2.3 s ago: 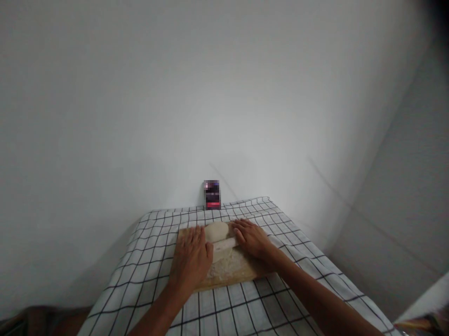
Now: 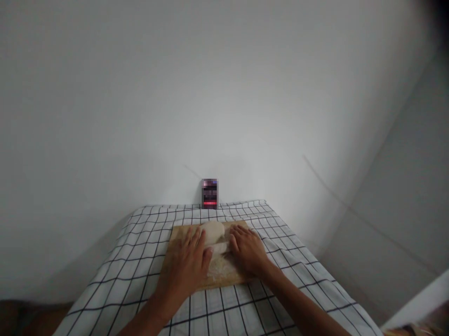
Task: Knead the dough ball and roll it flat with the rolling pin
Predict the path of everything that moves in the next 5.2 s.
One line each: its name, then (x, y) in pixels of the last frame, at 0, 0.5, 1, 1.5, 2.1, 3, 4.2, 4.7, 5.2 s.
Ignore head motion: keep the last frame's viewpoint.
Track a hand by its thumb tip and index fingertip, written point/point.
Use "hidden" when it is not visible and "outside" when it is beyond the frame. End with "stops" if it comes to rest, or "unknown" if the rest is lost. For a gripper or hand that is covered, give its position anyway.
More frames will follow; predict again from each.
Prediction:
pale wooden rolling pin: (217, 248) (213, 240) (216, 244) (214, 258) (212, 282) (262, 242) (244, 230) (212, 251) (213, 251)
left hand: (210, 251)/(207, 233) (203, 232)/(199, 225) (208, 240)/(203, 227) (215, 273)/(212, 246) (196, 226)/(197, 230) (220, 232)/(214, 227) (199, 203)/(199, 202) (200, 230)/(204, 226) (197, 233)/(200, 225)
right hand: (232, 237)/(228, 233) (223, 221)/(223, 226) (228, 227)/(224, 226) (233, 251)/(232, 242) (225, 274)/(235, 257) (255, 237)/(260, 246) (246, 242)/(253, 249) (219, 255)/(226, 246) (231, 240)/(228, 234)

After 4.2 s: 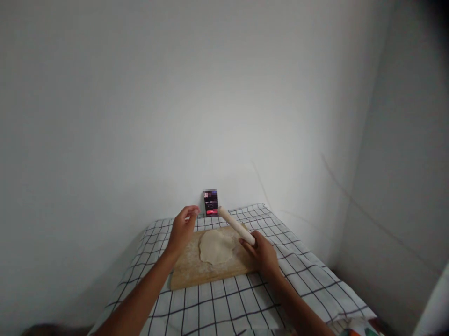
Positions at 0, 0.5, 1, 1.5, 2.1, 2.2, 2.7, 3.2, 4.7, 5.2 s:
pale wooden rolling pin: (240, 230) (215, 250) (216, 251) (216, 253) (214, 254) (215, 252) (215, 254) (214, 259) (215, 260) (215, 247)
left hand: (197, 209)/(199, 210) (203, 233)/(206, 230) (202, 237)/(205, 231) (201, 242)/(203, 234) (201, 244)/(204, 235) (203, 238)/(205, 233) (202, 241)/(204, 235) (200, 250)/(201, 239) (203, 254)/(205, 240) (202, 235)/(202, 230)
right hand: (242, 240)/(250, 245) (220, 253)/(226, 246) (230, 240)/(229, 236) (227, 245)/(226, 238) (228, 246)/(226, 240) (229, 243)/(227, 239) (227, 246)/(226, 241) (226, 253)/(226, 246) (228, 252)/(226, 242) (222, 230)/(221, 229)

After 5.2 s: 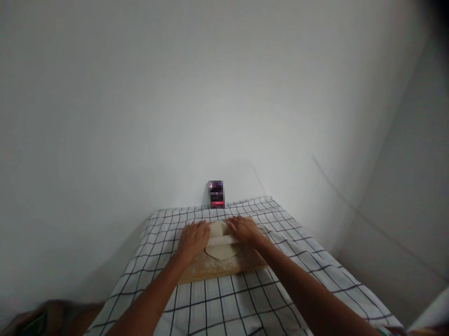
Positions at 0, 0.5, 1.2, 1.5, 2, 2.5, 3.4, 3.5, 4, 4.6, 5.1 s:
pale wooden rolling pin: (220, 240) (219, 246) (221, 243) (222, 247) (219, 237) (222, 246) (221, 241) (222, 243) (223, 254) (226, 242) (221, 249)
left hand: (207, 227)/(207, 222) (206, 239)/(206, 229) (208, 237)/(207, 226) (210, 247)/(210, 231) (205, 233)/(205, 225) (210, 243)/(209, 229) (210, 232)/(207, 222) (210, 235)/(207, 225) (210, 249)/(208, 236) (219, 223)/(219, 216) (208, 237)/(210, 224)
right hand: (228, 222)/(227, 222) (228, 232)/(227, 230) (231, 227)/(228, 226) (234, 236)/(231, 231) (224, 219)/(223, 221) (232, 233)/(230, 230) (229, 225)/(228, 224) (230, 230)/(229, 226) (230, 249)/(233, 237) (235, 233)/(234, 232) (229, 252)/(234, 240)

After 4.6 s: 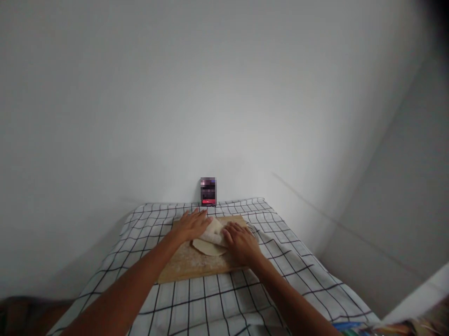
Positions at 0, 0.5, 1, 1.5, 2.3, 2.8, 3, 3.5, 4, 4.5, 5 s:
pale wooden rolling pin: (215, 240) (209, 247) (206, 249) (211, 243) (209, 242) (210, 245) (206, 249) (206, 257) (257, 216) (237, 197) (229, 201)
flattened dough: (213, 237) (213, 237) (213, 237) (213, 237) (213, 237) (213, 237) (213, 237) (213, 237) (213, 237) (215, 240) (211, 251)
left hand: (209, 221)/(209, 214) (197, 234)/(200, 220) (195, 233)/(198, 223) (204, 222)/(206, 211) (203, 222)/(205, 213) (201, 227)/(202, 215) (195, 236)/(195, 222) (163, 247)/(170, 239) (185, 229)/(189, 228) (217, 229)/(215, 218) (217, 234)/(221, 228)
right hand: (225, 232)/(224, 231) (218, 251)/(223, 238) (217, 247)/(222, 236) (225, 236)/(223, 234) (223, 235)/(225, 228) (221, 240)/(224, 231) (213, 255)/(217, 238) (229, 268)/(228, 262) (254, 232)/(258, 240) (233, 208)/(238, 217) (224, 219)/(221, 217)

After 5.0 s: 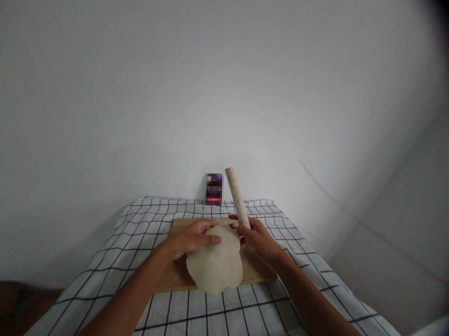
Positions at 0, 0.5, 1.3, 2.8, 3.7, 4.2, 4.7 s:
pale wooden rolling pin: (239, 203) (235, 206) (246, 200) (221, 250) (227, 253) (231, 267) (215, 239)
flattened dough: (215, 259) (213, 250) (214, 244) (219, 247) stops
left hand: (223, 240)/(227, 233) (208, 231)/(208, 225) (231, 250)/(223, 223) (206, 234)/(209, 223) (213, 240)/(212, 225) (217, 269)/(217, 244) (199, 228)/(199, 216)
right hand: (232, 223)/(227, 219) (231, 227)/(230, 223) (240, 215)/(239, 216) (234, 229)/(230, 228) (242, 238)/(236, 234) (246, 261)/(249, 259) (232, 224)/(236, 230)

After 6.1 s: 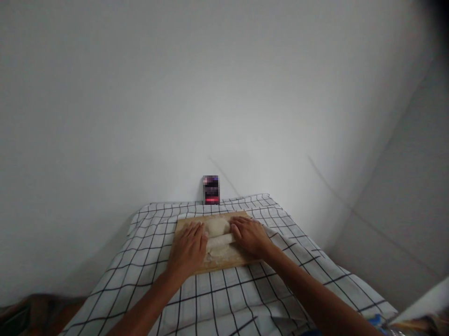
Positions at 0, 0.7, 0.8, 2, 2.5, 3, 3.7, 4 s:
pale wooden rolling pin: (220, 241) (217, 237) (217, 238) (217, 235) (229, 243) (219, 233) (227, 240) (227, 239)
left hand: (205, 238)/(206, 227) (204, 228)/(202, 220) (204, 231)/(203, 221) (205, 237)/(208, 229) (220, 248)/(216, 231) unknown
right hand: (233, 225)/(230, 227) (227, 216)/(226, 218) (229, 219)/(228, 220) (225, 213)/(223, 214) (241, 227)/(238, 228) (229, 209)/(235, 217) (241, 225)/(235, 220) (241, 225)/(236, 220)

